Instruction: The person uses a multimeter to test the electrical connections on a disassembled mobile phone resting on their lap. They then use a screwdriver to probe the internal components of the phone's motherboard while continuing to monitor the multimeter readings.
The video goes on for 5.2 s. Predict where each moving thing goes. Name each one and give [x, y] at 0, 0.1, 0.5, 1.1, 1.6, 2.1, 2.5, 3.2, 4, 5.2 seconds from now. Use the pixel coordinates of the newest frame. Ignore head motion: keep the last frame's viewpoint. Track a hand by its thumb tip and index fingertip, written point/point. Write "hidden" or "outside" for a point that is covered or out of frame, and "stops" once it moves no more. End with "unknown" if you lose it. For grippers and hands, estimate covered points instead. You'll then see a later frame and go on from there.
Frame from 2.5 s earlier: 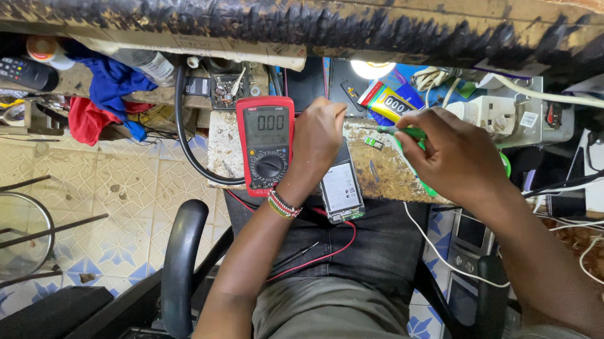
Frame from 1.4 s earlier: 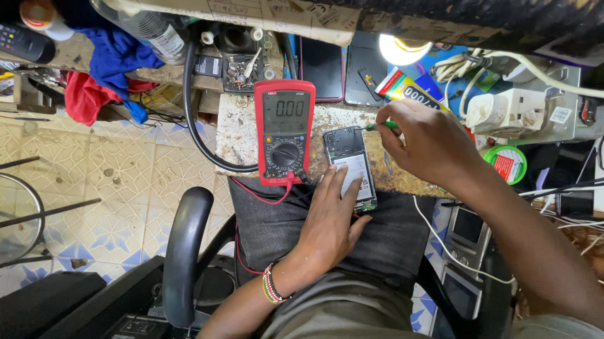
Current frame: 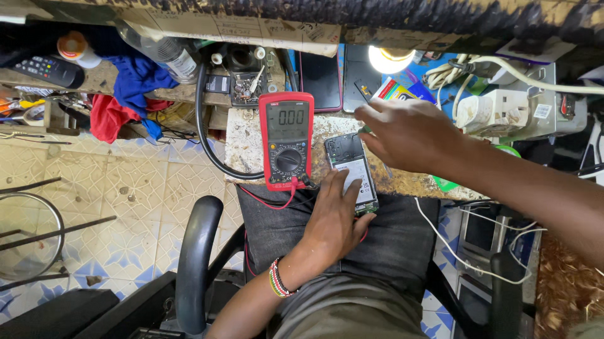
green-handled screwdriver: [366, 129] [366, 130] [367, 132] [377, 126] [400, 105] [387, 121] [384, 122] [380, 122] [370, 120] [366, 125]
left hand: [374, 222]/[360, 186] [375, 219]/[360, 183] [362, 161]/[356, 129] [351, 150]/[350, 132] [358, 118]/[359, 117] [369, 173]/[355, 143] [372, 201]/[355, 165] stops
right hand: [365, 140]/[365, 127] [371, 136]/[365, 124] [371, 145]/[364, 130] [378, 137]/[371, 126] [400, 120]/[400, 107] [389, 131]/[383, 121] [384, 131]/[382, 124] [378, 128]/[388, 124] [371, 133]/[376, 127] [371, 142]/[366, 128]

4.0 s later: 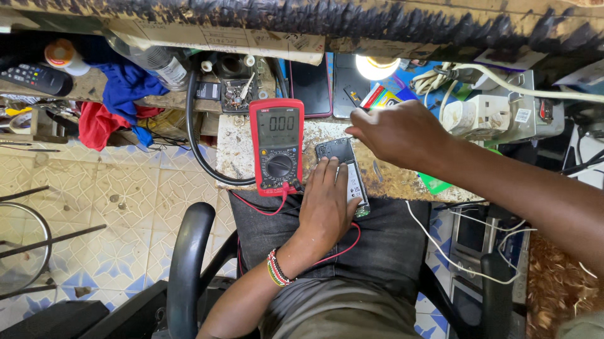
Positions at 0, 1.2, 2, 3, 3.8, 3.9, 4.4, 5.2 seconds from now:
green-handled screwdriver: [360, 126] [355, 131] [361, 129] [383, 121] [338, 137] [335, 137] [313, 127] [314, 128]
left hand: [361, 208]/[344, 171] [363, 209]/[345, 172] [364, 181]/[343, 163] [365, 194]/[353, 162] [368, 218]/[349, 178] stops
right hand: [360, 139]/[365, 132] [361, 147]/[356, 134] [367, 141]/[362, 129] [380, 132]/[379, 121] [335, 146]/[337, 140] [332, 146]/[337, 138] [335, 150]/[323, 151] [327, 152]/[321, 142]

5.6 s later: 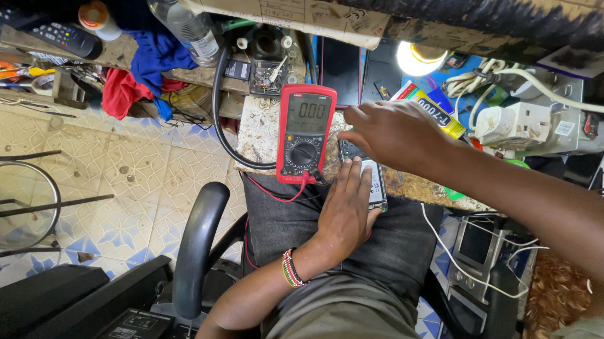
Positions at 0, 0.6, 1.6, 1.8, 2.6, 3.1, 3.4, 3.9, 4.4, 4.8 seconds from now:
green-handled screwdriver: hidden hidden [423, 96] [422, 100] [375, 128] [364, 119] [359, 131] [361, 131] [362, 129] [367, 129]
left hand: [381, 215]/[368, 173] [382, 215]/[370, 172] [395, 141]/[388, 103] [395, 156]/[388, 113] [393, 226]/[378, 182] [390, 220]/[376, 183] stops
right hand: [351, 139]/[353, 128] [357, 142]/[353, 128] [419, 107]/[420, 95] [415, 111]/[414, 101] [371, 135]/[372, 130] [356, 136]/[377, 134] [353, 151]/[359, 126] [370, 142]/[357, 133] [366, 137]/[359, 128] [370, 140]/[367, 132]

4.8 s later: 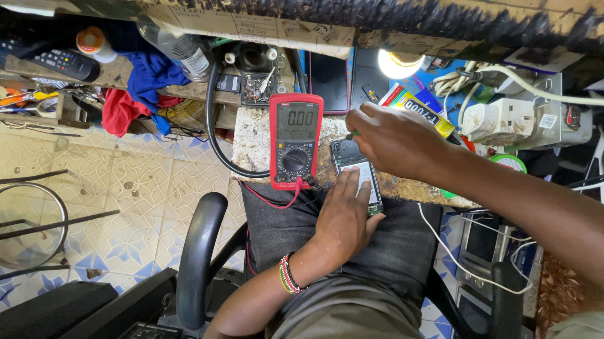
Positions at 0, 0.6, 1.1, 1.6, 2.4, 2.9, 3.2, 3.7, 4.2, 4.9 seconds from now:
green-handled screwdriver: [354, 133] [394, 101] [400, 100] [360, 138] [355, 138] hidden hidden hidden hidden [348, 148]
left hand: [384, 222]/[367, 186] [387, 159]/[380, 117] [381, 150]/[372, 113] [384, 225]/[372, 182] [384, 222]/[372, 183] stops
right hand: [358, 143]/[354, 135] [395, 113]/[397, 101] [399, 113]/[398, 98] [356, 145]/[354, 137] [347, 146]/[349, 140] [338, 148]/[348, 145] [334, 154]/[349, 144] [344, 158]/[340, 147] [349, 155]/[341, 143] [355, 157]/[352, 147]

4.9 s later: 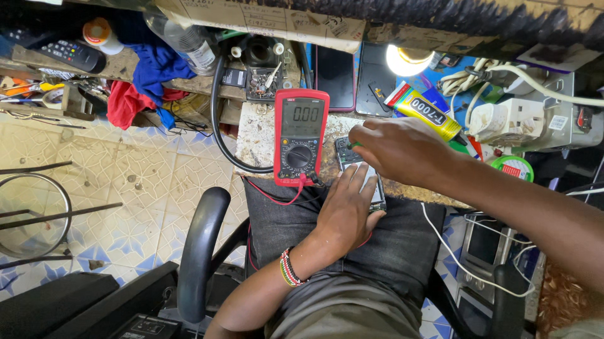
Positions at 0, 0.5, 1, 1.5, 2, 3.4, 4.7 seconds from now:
green-handled screwdriver: [353, 145] [354, 143] [393, 107] [405, 102] [388, 139] hidden hidden
left hand: [383, 220]/[374, 183] [383, 218]/[374, 183] [386, 170]/[380, 125] [392, 150]/[384, 109] [397, 228]/[382, 182] [385, 229]/[378, 188] [388, 226]/[377, 190]
right hand: [360, 154]/[356, 144] [359, 153]/[355, 143] [394, 120]/[396, 105] [408, 115]/[406, 100] [384, 150]/[381, 138] [348, 163]/[356, 153] [359, 171]/[357, 162]

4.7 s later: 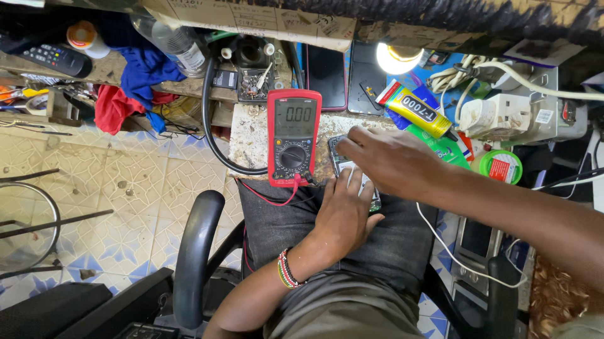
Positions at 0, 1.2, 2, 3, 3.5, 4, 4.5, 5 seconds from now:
green-handled screwdriver: hidden [389, 104] [439, 172] hidden hidden hidden hidden hidden
left hand: [383, 223]/[371, 187] [386, 157]/[376, 115] [377, 194]/[359, 154] [378, 223]/[374, 183] [376, 223]/[374, 183] stops
right hand: [353, 169]/[350, 160] [395, 116]/[395, 104] [447, 183]/[445, 177] [408, 146]/[398, 158] [392, 151]/[380, 162] [367, 164]/[362, 177] [404, 139]/[394, 153] [398, 142]/[387, 153]

